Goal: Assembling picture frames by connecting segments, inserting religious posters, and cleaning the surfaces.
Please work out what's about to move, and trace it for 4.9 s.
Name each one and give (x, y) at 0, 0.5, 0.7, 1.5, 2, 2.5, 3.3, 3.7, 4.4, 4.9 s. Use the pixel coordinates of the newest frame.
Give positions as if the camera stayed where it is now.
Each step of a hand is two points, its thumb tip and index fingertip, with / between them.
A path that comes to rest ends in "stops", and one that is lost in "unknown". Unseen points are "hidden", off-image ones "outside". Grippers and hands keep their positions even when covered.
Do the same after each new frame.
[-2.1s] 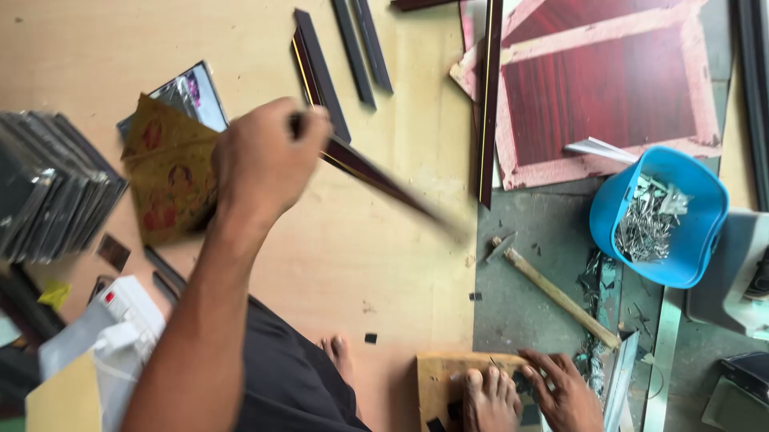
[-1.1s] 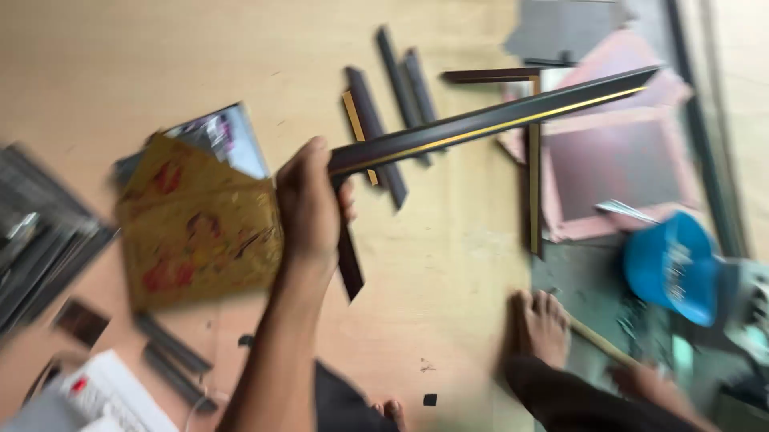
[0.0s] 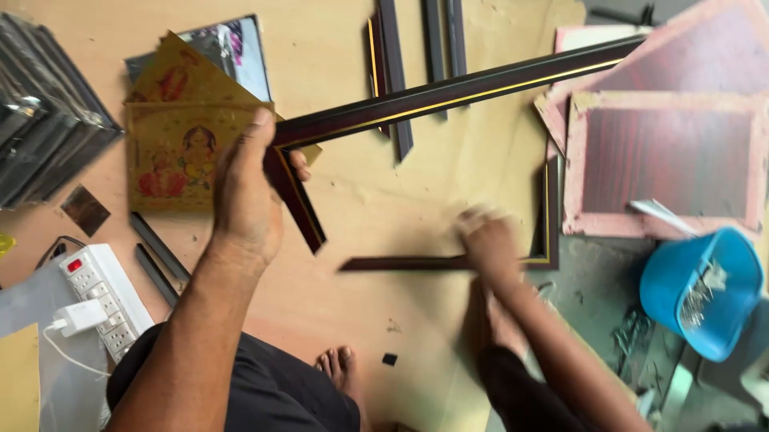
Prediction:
dark L-shaped frame half with gold trim: (445, 96) (464, 143) (463, 161) (495, 188) (458, 166) (432, 147) (432, 144) (432, 142) (434, 156) (432, 155)
dark L-shaped frame half with gold trim: (445, 263) (438, 217) (460, 204) (463, 206) (448, 194) (426, 176) (427, 178) (426, 183) (439, 194) (438, 188)
left hand: (259, 115)/(281, 134) (286, 118)/(305, 151) (285, 114)/(303, 144) (338, 87)/(354, 118) (328, 67)/(332, 73) (568, 233)/(579, 210) (567, 223)/(569, 205) (563, 250)/(547, 200) (615, 250)/(548, 217) (612, 247)/(547, 214)
right hand: (467, 238)/(462, 223) (542, 227)/(558, 225) (551, 246)/(565, 241) (614, 260)/(633, 234) (586, 244)/(594, 231) (605, 212)/(581, 194) (582, 207)/(586, 188) (587, 208)/(593, 188) (582, 242)/(596, 219) (583, 231)/(593, 220)

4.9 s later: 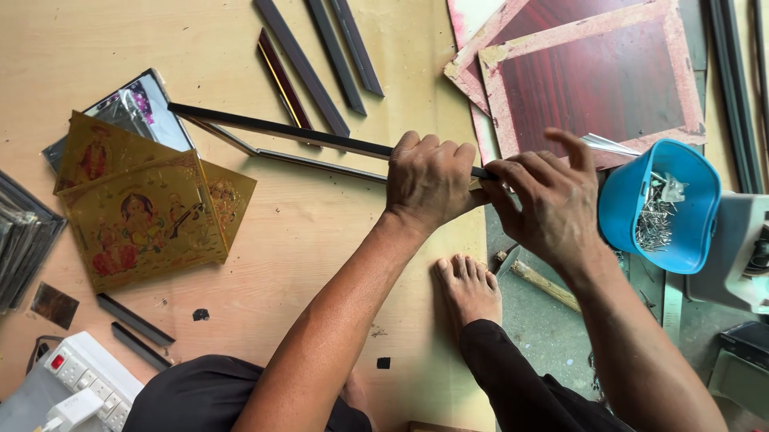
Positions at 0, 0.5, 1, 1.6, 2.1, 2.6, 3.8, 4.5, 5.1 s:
dark L-shaped frame half with gold trim: (354, 172) (363, 170) (367, 167) (366, 166) (369, 163) (354, 162) (348, 167) stops
small metal nail: hidden hidden hidden hidden hidden (606, 215) (484, 178) (489, 185) (488, 183)
left hand: (515, 190)/(454, 173) (508, 177)/(456, 184) (507, 181)/(453, 182) (510, 180)/(453, 186) (511, 181)/(456, 184) (502, 180)/(450, 184) (513, 194)/(454, 179) (514, 195)/(457, 181) (511, 190)/(457, 177)
right hand: (486, 180)/(491, 168) (667, 204)/(679, 197) (704, 222)/(714, 226) (666, 231)/(684, 224) (727, 223)/(722, 226) (609, 218)/(620, 204) (493, 176)/(490, 176) (487, 187)/(491, 160) (484, 193)/(495, 139)

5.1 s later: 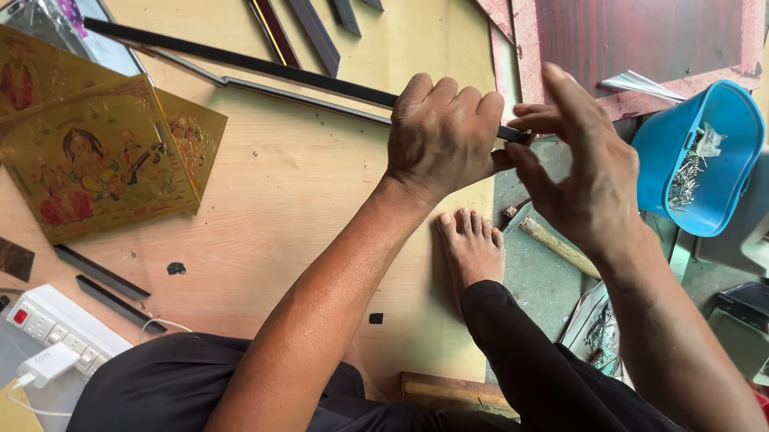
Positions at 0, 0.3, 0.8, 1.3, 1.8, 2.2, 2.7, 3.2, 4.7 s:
dark L-shaped frame half with gold trim: (303, 78) (302, 79) (314, 84) (307, 79) (307, 80) (308, 95) (302, 89) stops
dark L-shaped frame half with gold trim: (336, 107) (336, 107) (348, 113) (342, 113) (339, 117) (340, 127) (333, 124) (331, 121) (344, 118)
wooden-handled hammer: (559, 247) (559, 247) (571, 249) (653, 175) (760, 158) (618, 177) (585, 160) (607, 182) (564, 263)
left hand: (546, 143)/(477, 124) (533, 129)/(469, 137) (537, 128)/(471, 127) (542, 127)/(472, 124) (549, 129)/(472, 121) (540, 135)/(467, 132) (546, 138)/(463, 127) (537, 121)/(465, 117) (502, 130)/(491, 118)
right hand: (512, 146)/(549, 75) (555, 241)/(568, 224) (577, 281)/(586, 256) (694, 238)/(723, 180) (683, 248)/(671, 253) (669, 241)/(665, 199) (635, 214)/(633, 168) (624, 233)/(619, 209) (720, 193)/(727, 185)

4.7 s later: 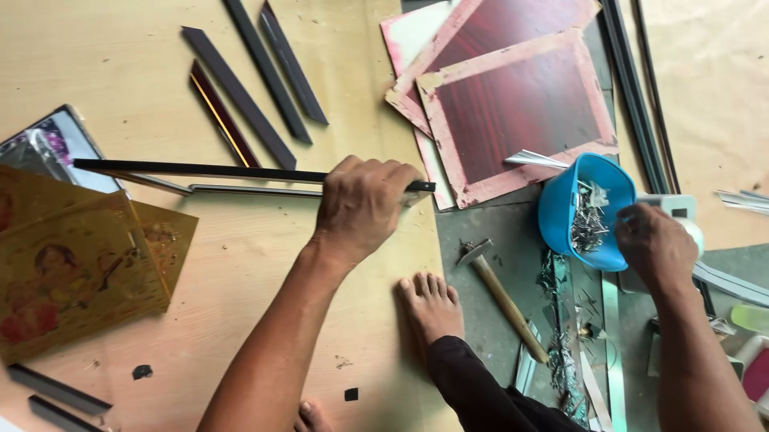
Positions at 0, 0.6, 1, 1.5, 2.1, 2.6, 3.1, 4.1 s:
small metal nail: hidden hidden hidden hidden (571, 200) (438, 179) (435, 182) hidden
left hand: (420, 191)/(411, 182) (416, 187)/(413, 178) (411, 189)/(415, 175) (413, 185)/(412, 176) (413, 186)/(404, 175) (408, 183)/(401, 181) (407, 180)/(406, 178) (437, 212)/(401, 178)
right hand: (617, 222)/(621, 215) (607, 212)/(610, 208) (635, 206)/(639, 193) (598, 216)/(602, 213) (596, 188)/(587, 178) (448, 171)/(448, 167) (444, 175)/(446, 173) (457, 190)/(487, 131)

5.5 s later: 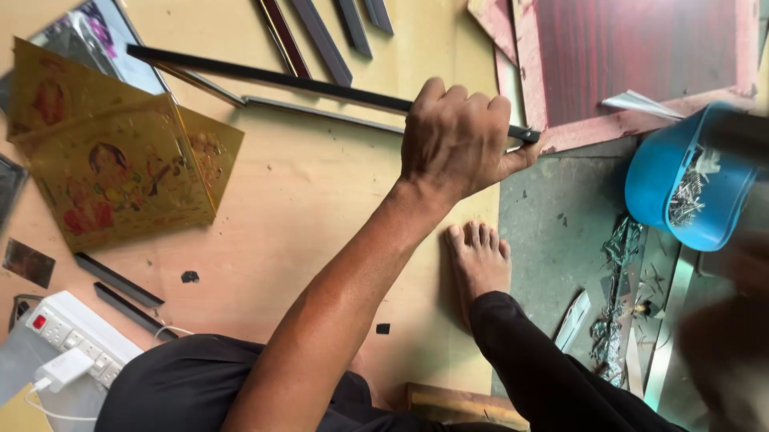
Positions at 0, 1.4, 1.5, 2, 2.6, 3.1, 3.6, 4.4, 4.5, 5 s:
dark L-shaped frame half with gold trim: (330, 91) (330, 99) (329, 103) (323, 89) (244, 121) (330, 108) (329, 109) (337, 114) stops
dark L-shaped frame half with gold trim: (354, 120) (352, 129) (355, 129) (348, 118) (492, 5) (355, 68) (306, 83) (315, 77) stops
wooden-handled hammer: (739, 150) (686, 195) (594, 174) (662, 180) (560, 264) stops
left hand: (551, 151)/(475, 143) (552, 149)/(480, 144) (548, 145)/(483, 147) (562, 145)/(480, 141) outside (96, 46)/(109, 41) (486, 151)/(496, 75) (485, 125)/(486, 95) stops
right hand: (467, 262)/(456, 230) (632, 227)/(623, 188) (631, 227)/(632, 185) (661, 226)/(673, 198) (585, 187)/(609, 133) (571, 126)/(571, 119) (486, 113)/(491, 100) (515, 103)/(487, 95) (513, 103)/(485, 97) (498, 104)/(484, 96)

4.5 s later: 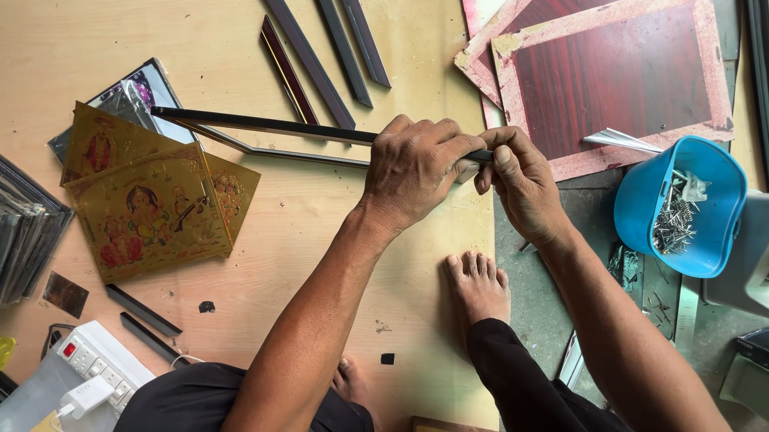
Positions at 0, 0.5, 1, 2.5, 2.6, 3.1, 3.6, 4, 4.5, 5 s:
dark L-shaped frame half with gold trim: (342, 162) (348, 161) (348, 162) (361, 159) (360, 159) (361, 160) (355, 161) (342, 164) (333, 166) (333, 165)
dark L-shaped frame half with gold trim: (322, 132) (324, 134) (317, 128) (322, 137) (322, 137) (322, 144) (317, 145) (312, 146) (304, 145) (301, 144)
small metal nail: hidden hidden hidden hidden hidden hidden (753, 174) (497, 166) (471, 166) hidden
left hand: (477, 169)/(476, 144) (474, 170)/(476, 143) (506, 184)/(448, 154) (517, 157)/(463, 165) (514, 155)/(460, 168) (505, 157)/(453, 169) (500, 161)/(451, 172) (501, 169)/(445, 170) (504, 173)/(444, 166) (500, 175)/(445, 166)
right hand: (503, 150)/(480, 144) (490, 150)/(478, 142) (488, 144)/(483, 129) outside/(766, 136) (753, 174)/(750, 176) (693, 195)/(704, 192) (744, 186)/(766, 150) (522, 163)/(519, 160) (482, 159)/(481, 159) (470, 162)/(476, 166)

